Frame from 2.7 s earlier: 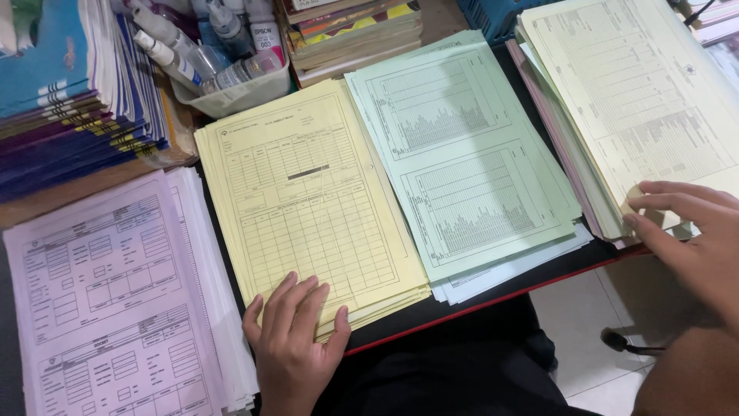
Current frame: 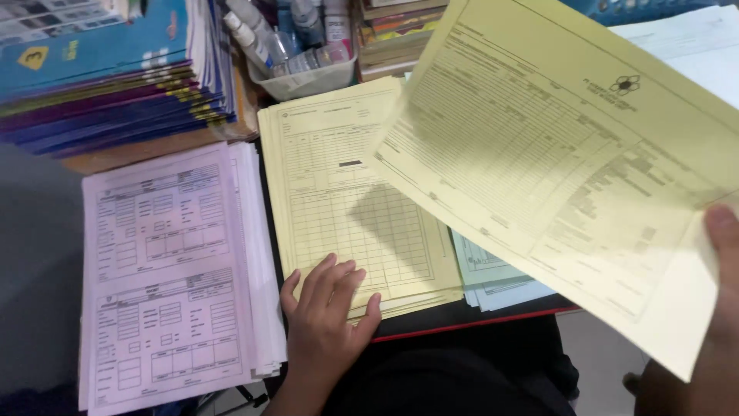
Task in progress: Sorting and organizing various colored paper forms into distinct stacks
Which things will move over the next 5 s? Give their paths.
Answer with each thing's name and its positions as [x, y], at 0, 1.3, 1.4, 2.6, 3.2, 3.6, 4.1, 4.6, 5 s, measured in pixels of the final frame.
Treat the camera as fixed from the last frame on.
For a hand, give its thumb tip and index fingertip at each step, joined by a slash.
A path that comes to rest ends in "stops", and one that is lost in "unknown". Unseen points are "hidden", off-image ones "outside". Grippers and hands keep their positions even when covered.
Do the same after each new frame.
yellow form with black flower logo: [566, 162] [363, 231] [361, 232] [362, 194] [354, 193] stops
green form with two wide-column tables: [687, 52] [687, 52] [687, 52] [687, 52] [687, 52] [687, 52] outside outside outside
left hand: [374, 294]/[362, 280] [343, 301]/[318, 247] [314, 281]/[313, 245] [339, 311]/[330, 305] [371, 289]/[356, 266] [370, 289]/[357, 266] [370, 290]/[357, 266] [370, 288]/[357, 263] [372, 284]/[356, 262]
right hand: [688, 213]/[661, 230] [467, 295]/[435, 281] [461, 298]/[434, 286] [426, 285]/[420, 256] [568, 248]/[568, 216] [683, 228]/[730, 177] [705, 220]/[723, 203] [701, 253]/[726, 210] [699, 261]/[719, 217]

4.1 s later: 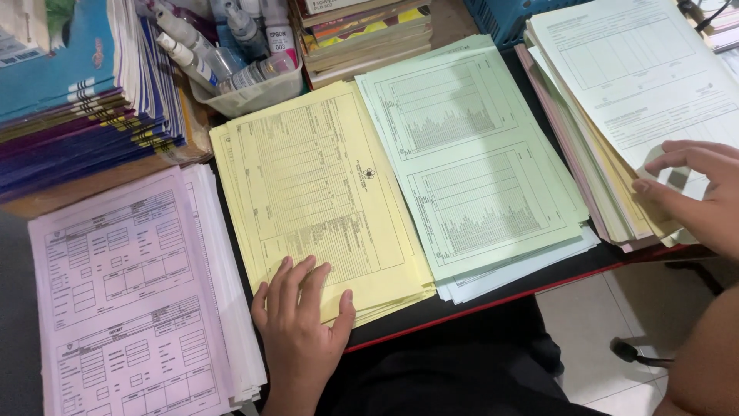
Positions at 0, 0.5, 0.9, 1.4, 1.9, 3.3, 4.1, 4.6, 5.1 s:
green form with two wide-column tables: [641, 95] [670, 98] [674, 96] [660, 99] [657, 99] [482, 155] [466, 148] [464, 145] [472, 151]
right hand: [637, 184]/[650, 168] [637, 214]/[652, 174] [636, 221]/[647, 180] [655, 209]/[663, 171] [688, 217]/[671, 187] [501, 237]/[482, 234] [459, 253]/[444, 225] [383, 185]/[380, 165] [430, 204]/[420, 149]

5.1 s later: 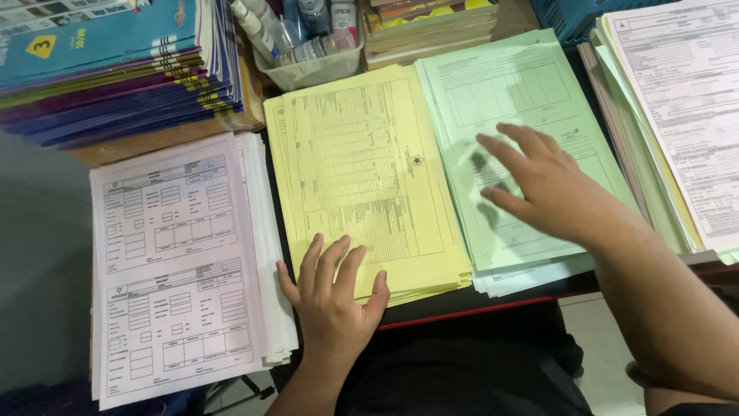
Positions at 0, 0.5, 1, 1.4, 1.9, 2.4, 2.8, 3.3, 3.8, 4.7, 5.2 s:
pink form with dark section bars: [689, 121] [689, 121] [689, 121] [724, 108] [727, 83] [473, 153] [351, 221] [336, 248] [216, 263] [166, 270] [169, 269]
left hand: [381, 274]/[364, 255] [383, 275]/[358, 247] [378, 270]/[357, 250] [380, 271]/[358, 248] [378, 272]/[356, 250] [390, 275]/[360, 236] [336, 269]/[363, 240] [338, 303]/[359, 283] [163, 315]/[136, 275] [105, 284]/[100, 263] [108, 276]/[105, 260]
right hand: [482, 195]/[477, 139] [531, 229]/[523, 204] [674, 191]/[714, 152] [686, 185]/[708, 160] outside [506, 279]/[504, 250] [396, 350]/[359, 339] [422, 267]/[421, 204] [307, 295]/[304, 245] [245, 350]/[231, 311] [250, 368]/[238, 314]

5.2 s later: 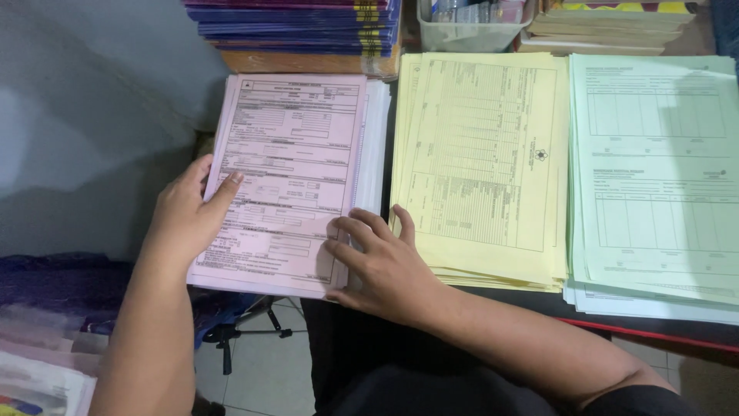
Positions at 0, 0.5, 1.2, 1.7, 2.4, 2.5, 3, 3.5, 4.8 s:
left hand: [238, 173]/[231, 159] [303, 218]/[259, 165] [485, 266]/[484, 255] stops
right hand: [329, 297]/[331, 245] [400, 299]/[388, 257] outside outside outside outside outside outside outside

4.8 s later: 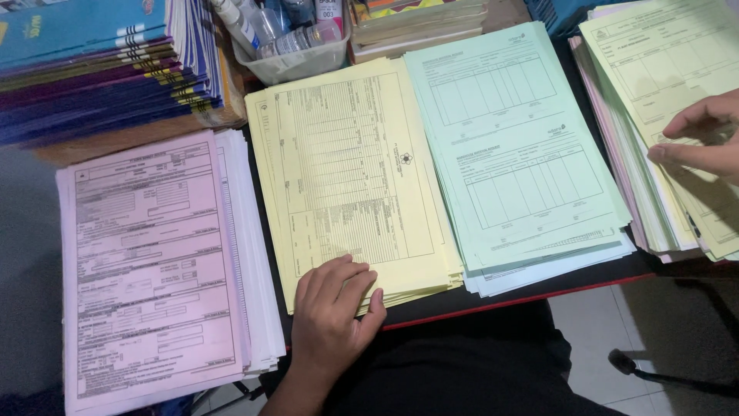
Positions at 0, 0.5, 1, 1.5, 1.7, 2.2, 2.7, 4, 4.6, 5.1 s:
yellow form with two tables: [679, 104] [681, 107] [685, 119] [680, 120] [679, 120] [679, 122] [672, 134] [403, 199] [374, 185] [347, 173]
left hand: [376, 287]/[373, 279] [378, 288]/[373, 279] [377, 289]/[372, 281] [376, 288]/[371, 279] [376, 288]/[371, 280] [377, 288]/[372, 280] [372, 291]/[366, 298] [399, 326]/[397, 315] [385, 301]/[375, 290] [337, 284]/[344, 282]
right hand: [647, 153]/[669, 136] [643, 153]/[670, 116] [579, 54]/[583, 6] [579, 49]/[585, 20] [579, 49]/[588, 22] [616, 23]/[611, 24] [635, 28]/[612, 17] [354, 83]/[360, 83] [438, 196]/[421, 160] [421, 256]/[418, 252]

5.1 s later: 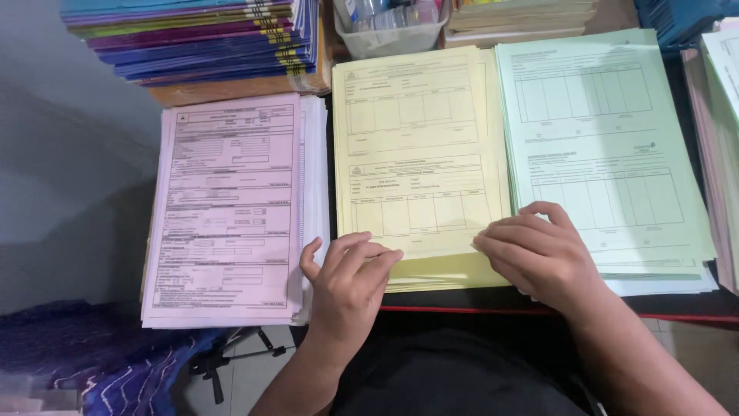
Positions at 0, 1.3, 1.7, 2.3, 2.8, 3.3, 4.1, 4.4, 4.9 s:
green form with densely lined tables: [725, 75] [725, 75] [725, 75] outside outside [625, 315] [489, 223] [499, 207] [590, 164]
left hand: [389, 259]/[398, 259] [410, 287]/[401, 256] [407, 285]/[400, 262] [409, 286]/[402, 260] [414, 281]/[403, 252] [536, 299]/[499, 201] [454, 265]/[462, 237] [445, 258]/[454, 240] [428, 264]/[424, 253]
right hand: [480, 247]/[478, 243] outside [731, 49]/[713, 13] outside outside [538, 178]/[558, 162] [564, 220]/[585, 143] [577, 209]/[590, 150] [687, 174]/[670, 156]

